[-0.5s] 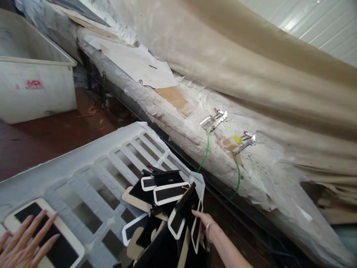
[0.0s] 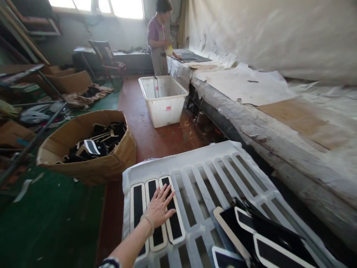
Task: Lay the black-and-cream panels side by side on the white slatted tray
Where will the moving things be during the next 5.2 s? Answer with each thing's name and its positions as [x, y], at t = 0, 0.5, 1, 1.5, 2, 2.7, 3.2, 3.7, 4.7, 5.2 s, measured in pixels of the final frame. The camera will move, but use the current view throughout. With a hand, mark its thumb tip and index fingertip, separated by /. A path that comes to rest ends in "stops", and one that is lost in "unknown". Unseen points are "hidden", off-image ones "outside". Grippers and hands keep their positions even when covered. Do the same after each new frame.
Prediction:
black-and-cream panel: hidden [239, 215] [199, 182] [197, 186] [193, 193] [184, 196] [183, 197] [184, 196] [187, 202] [187, 202]
black-and-cream panel: [280, 255] [280, 255] [280, 255] [280, 255] [280, 255] [280, 255] [280, 255] [280, 255] outside [283, 264]

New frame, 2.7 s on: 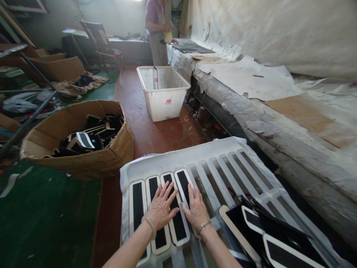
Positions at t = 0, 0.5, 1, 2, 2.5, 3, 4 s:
black-and-cream panel: [290, 255] [290, 255] [290, 255] outside [286, 260] [327, 242] [272, 254]
left hand: [178, 209]/[179, 189] [178, 209]/[179, 190] [184, 202]/[189, 189] [194, 211]/[189, 191] [195, 210]/[189, 191] [193, 210]/[189, 191] [190, 206]/[189, 190]
right hand: [185, 203]/[190, 185] [187, 196]/[188, 183] [192, 201]/[189, 185] [295, 267]/[282, 236] outside/[305, 255] outside/[343, 237] [298, 248]/[274, 223]

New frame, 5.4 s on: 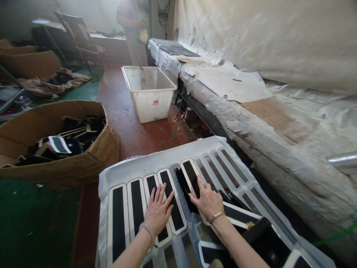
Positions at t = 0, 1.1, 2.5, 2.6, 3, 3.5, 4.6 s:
black-and-cream panel: [194, 185] [184, 187] [186, 193] [186, 193] [186, 193] [186, 190] [189, 195]
black-and-cream panel: [298, 261] [298, 261] [298, 261] [298, 261] [298, 261] [298, 261] outside
left hand: [170, 204]/[175, 192] [175, 197]/[178, 188] [179, 196]/[183, 188] [179, 196]/[183, 187] [179, 196]/[183, 187] [189, 202]/[189, 187] [193, 208]/[187, 192]
right hand: [192, 192]/[199, 176] [183, 195]/[189, 183] [196, 203]/[195, 198] [196, 202]/[194, 196] [197, 200]/[192, 191] [196, 206]/[195, 193] outside

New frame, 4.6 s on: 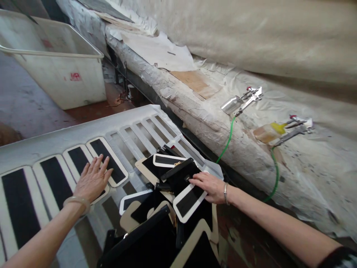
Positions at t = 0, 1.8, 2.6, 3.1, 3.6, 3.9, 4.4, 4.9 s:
black-and-cream panel: [190, 200] [192, 132] [157, 124] [126, 124] [127, 131] [128, 135] [120, 142] [120, 144]
left hand: [111, 170]/[108, 159] [144, 162]/[142, 158] unknown
right hand: [208, 197]/[190, 182] [198, 136]/[201, 131] [166, 128]/[169, 124] [133, 140]/[138, 128] [131, 147]/[136, 133] [131, 149]/[137, 136] [122, 153]/[126, 140] [122, 154]/[126, 142]

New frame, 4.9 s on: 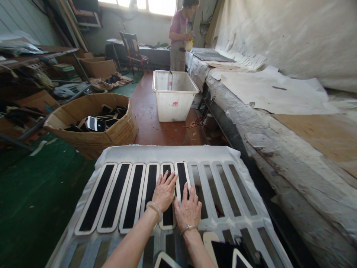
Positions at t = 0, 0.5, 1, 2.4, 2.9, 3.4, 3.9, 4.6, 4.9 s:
black-and-cream panel: [243, 261] [243, 261] [243, 261] outside [262, 225] [224, 181] [220, 181] [211, 187] [203, 185]
left hand: [173, 186]/[178, 176] [176, 188]/[178, 177] [180, 192]/[181, 180] [186, 199]/[185, 183] [188, 204]/[186, 183] stops
right hand: [179, 197]/[187, 184] [184, 200]/[185, 187] [185, 201]/[186, 188] outside [275, 219]/[267, 202] [216, 183]/[234, 175] [216, 186]/[229, 176] [209, 194]/[221, 183] [199, 187]/[211, 179]

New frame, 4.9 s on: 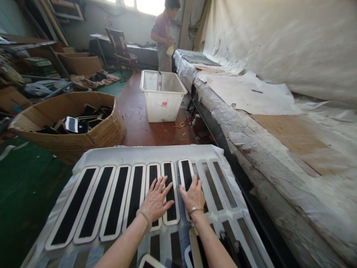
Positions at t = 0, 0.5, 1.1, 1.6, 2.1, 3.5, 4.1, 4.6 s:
black-and-cream panel: [202, 251] [202, 251] [202, 251] [202, 251] [202, 251] outside outside [242, 266]
left hand: [173, 201]/[173, 184] [174, 193]/[177, 180] [179, 194]/[180, 181] [180, 195]/[182, 181] [179, 195]/[183, 181] [187, 201]/[187, 185] [187, 201]/[187, 184] [187, 201]/[190, 188]
right hand: [185, 185]/[196, 177] [181, 184]/[191, 176] [185, 191]/[191, 177] [187, 196]/[192, 179] [187, 196]/[191, 181] outside outside outside

